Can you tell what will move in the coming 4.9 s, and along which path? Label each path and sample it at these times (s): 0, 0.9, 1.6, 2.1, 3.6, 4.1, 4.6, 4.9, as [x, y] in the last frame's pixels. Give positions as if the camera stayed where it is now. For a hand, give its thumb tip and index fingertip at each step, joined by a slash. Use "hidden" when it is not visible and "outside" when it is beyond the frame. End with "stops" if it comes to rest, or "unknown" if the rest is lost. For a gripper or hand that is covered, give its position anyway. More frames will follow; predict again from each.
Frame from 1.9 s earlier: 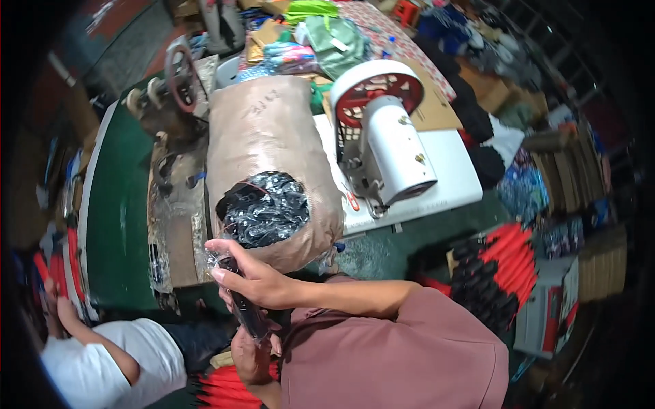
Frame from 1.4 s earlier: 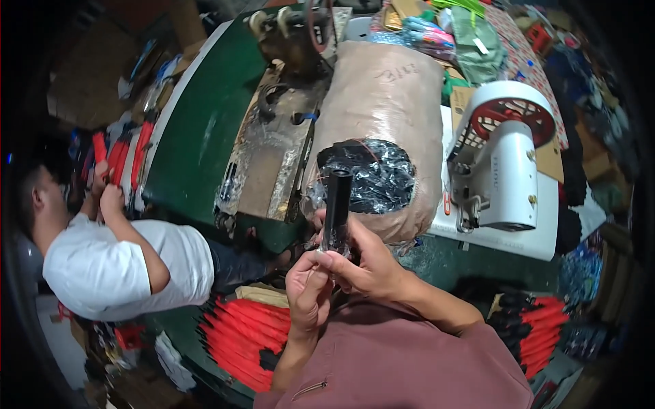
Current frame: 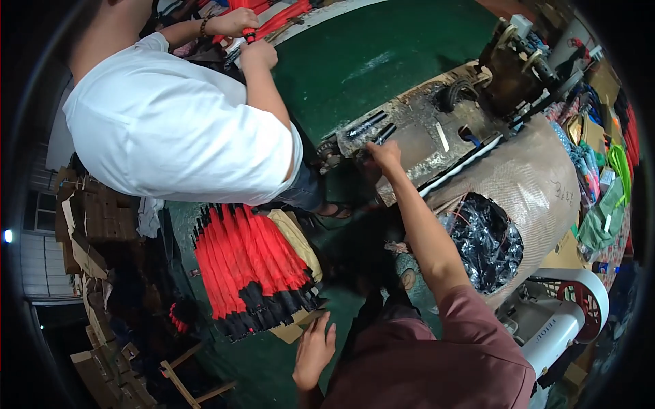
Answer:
black umbrella handle in clear plastic wrap: hidden hidden hidden hidden [509, 245] [433, 291] [401, 274] [380, 275]
left hand: [334, 327]/[328, 312] [347, 314]/[347, 303] [374, 306]/[373, 293] [362, 297]/[360, 288] [389, 306]/[390, 291] [403, 307]/[420, 303] [368, 315]/[380, 299] [356, 310]/[346, 298]
right hand: [368, 143]/[377, 152] [372, 229]/[369, 224] [489, 226]/[488, 219] [481, 219]/[485, 214] [494, 248]/[491, 248] [431, 283]/[447, 256] [376, 299]/[379, 279] [357, 299]/[363, 273]

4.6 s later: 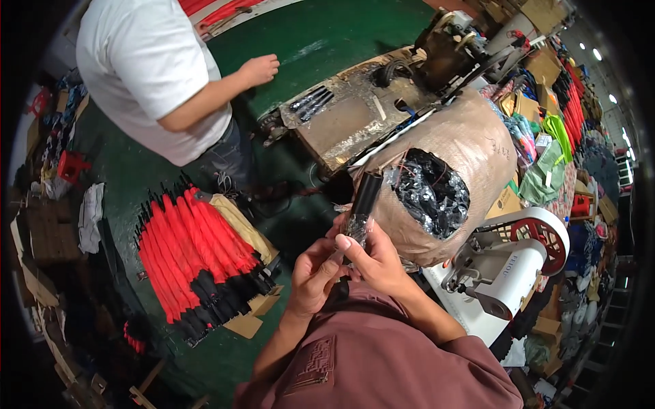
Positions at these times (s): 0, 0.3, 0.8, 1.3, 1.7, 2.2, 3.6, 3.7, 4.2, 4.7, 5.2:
black umbrella handle in clear plastic wrap: [361, 211] [341, 214] [317, 226] [313, 228] [319, 230] [317, 224] [391, 155] [392, 154] [385, 150] [382, 146] [380, 146]
hammer with wooden handle: hidden hidden [344, 121] [344, 121] [344, 121] [344, 121] [341, 132] [341, 131] [347, 135] [347, 138] [352, 143]
left hand: [337, 256]/[344, 241] [323, 257]/[310, 245] [300, 268]/[305, 251] [299, 268]/[295, 255] [309, 268]/[293, 254] [313, 264]/[295, 252] [315, 154]/[309, 141] [316, 155]/[310, 143] [324, 160]/[320, 152] [323, 162]/[320, 152] [331, 161]/[327, 152]
right hand: [342, 239]/[339, 222] [323, 240]/[323, 216] [314, 249]/[307, 222] [300, 243]/[298, 222] [305, 246]/[307, 233] [304, 256]/[317, 256] [380, 162]/[380, 173] [380, 162]/[380, 173] [372, 158]/[371, 168] [370, 155]/[369, 165] [369, 155]/[366, 162]

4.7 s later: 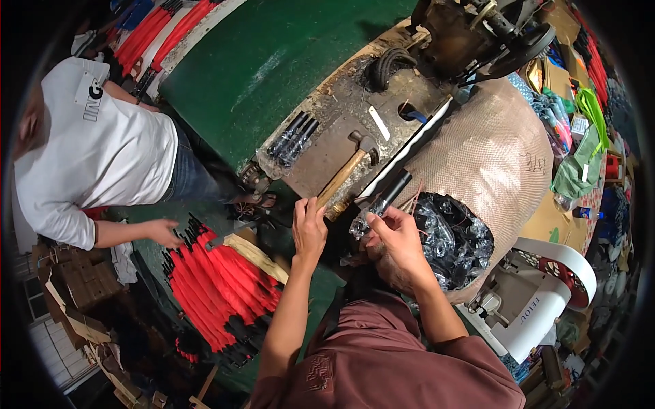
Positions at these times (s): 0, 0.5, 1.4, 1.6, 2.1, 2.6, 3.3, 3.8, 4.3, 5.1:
black umbrella handle in clear plastic wrap: [383, 201] [381, 197] [326, 159] [323, 149] [315, 146] [314, 145] [310, 144] [310, 142] [303, 152] [303, 152]
left hand: [321, 209]/[315, 199] [329, 207]/[323, 197] [319, 260]/[318, 250] [319, 270]/[320, 260] [315, 272]/[316, 264] [320, 274]/[321, 264] [321, 274]/[322, 266] [320, 274]/[320, 266] [317, 276]/[319, 268] [329, 275]/[333, 268]
right hand: [369, 215]/[369, 224] [368, 211]/[367, 217] [315, 168]/[325, 176] [313, 157]/[329, 157] [307, 156]/[326, 153] [301, 158]/[320, 153] [294, 154]/[312, 151] [294, 152]/[316, 149] [304, 171]/[320, 162] [450, 255]/[455, 247]

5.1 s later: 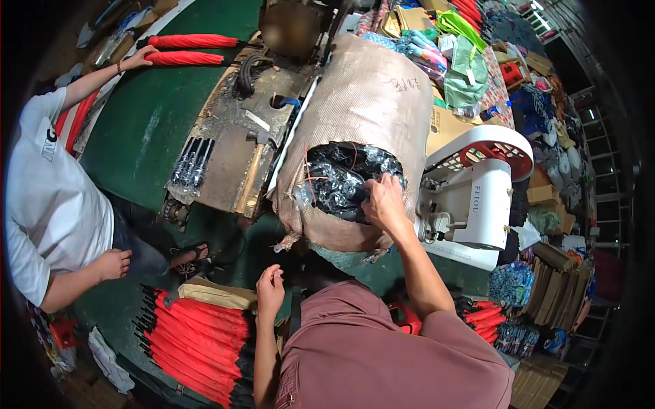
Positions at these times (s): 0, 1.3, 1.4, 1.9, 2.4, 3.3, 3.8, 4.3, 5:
black umbrella handle in clear plastic wrap: hidden [310, 285] [303, 292] [286, 282] [286, 286] [339, 311] [363, 309] [412, 295] [426, 291]
left hand: [278, 273]/[279, 265] [311, 302]/[302, 278] [312, 303]/[303, 284] [302, 305]/[299, 299] [302, 298]/[291, 287] [345, 322]/[346, 309] [363, 318]/[359, 304] [401, 309]/[399, 293] [409, 308]/[410, 292]
right hand: [371, 195]/[372, 186] [316, 293]/[302, 279] [309, 282]/[296, 270] [294, 248]/[289, 244] [296, 260]/[296, 260] [354, 278]/[350, 287] [384, 286]/[384, 287] [436, 271]/[429, 270] [453, 270]/[440, 264]

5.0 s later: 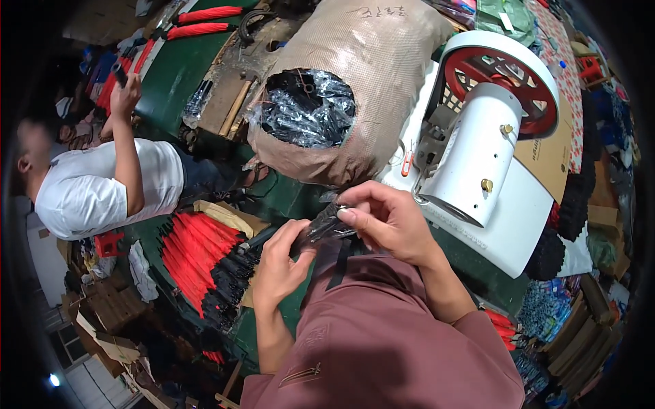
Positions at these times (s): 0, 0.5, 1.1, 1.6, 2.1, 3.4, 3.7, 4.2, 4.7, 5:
black umbrella handle in clear plastic wrap: [321, 227] [306, 232] [317, 241] [315, 249] [343, 247] [236, 227] [216, 235] [195, 186] [180, 188] [192, 170]
left hand: [309, 246]/[310, 225] [308, 257]/[300, 235] [332, 260]/[329, 245] [337, 259]/[333, 241] [357, 268]/[357, 243] [274, 250]/[290, 235] [230, 250]/[264, 224] [209, 233]/[221, 217] [205, 225]/[196, 221] [206, 210]/[197, 201]
right hand: [351, 207]/[343, 197] [333, 191]/[333, 199] [327, 187]/[338, 195] [320, 209]/[320, 209] [350, 207]/[348, 209] [240, 185]/[252, 127] [220, 176]/[233, 129] [207, 220]/[206, 195] [195, 217]/[210, 207] [202, 178]/[215, 185]

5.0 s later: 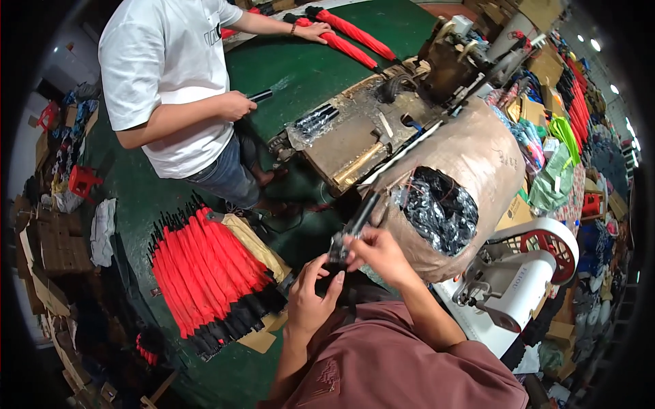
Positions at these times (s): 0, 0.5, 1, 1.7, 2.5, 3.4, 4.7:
black umbrella handle in clear plastic wrap: [352, 229] [336, 142] [328, 131] stops
left hand: [337, 274]/[327, 259] [317, 260]/[311, 250] [303, 257]/[300, 251] [305, 271]/[301, 263] [348, 287]/[346, 276] [393, 271]/[390, 261] [402, 288]/[393, 283]
right hand: [345, 237]/[348, 248] [326, 146]/[332, 154] [320, 132]/[335, 138] [336, 164]/[337, 161] [441, 224]/[440, 218] [424, 234]/[429, 226] [427, 239]/[414, 237]

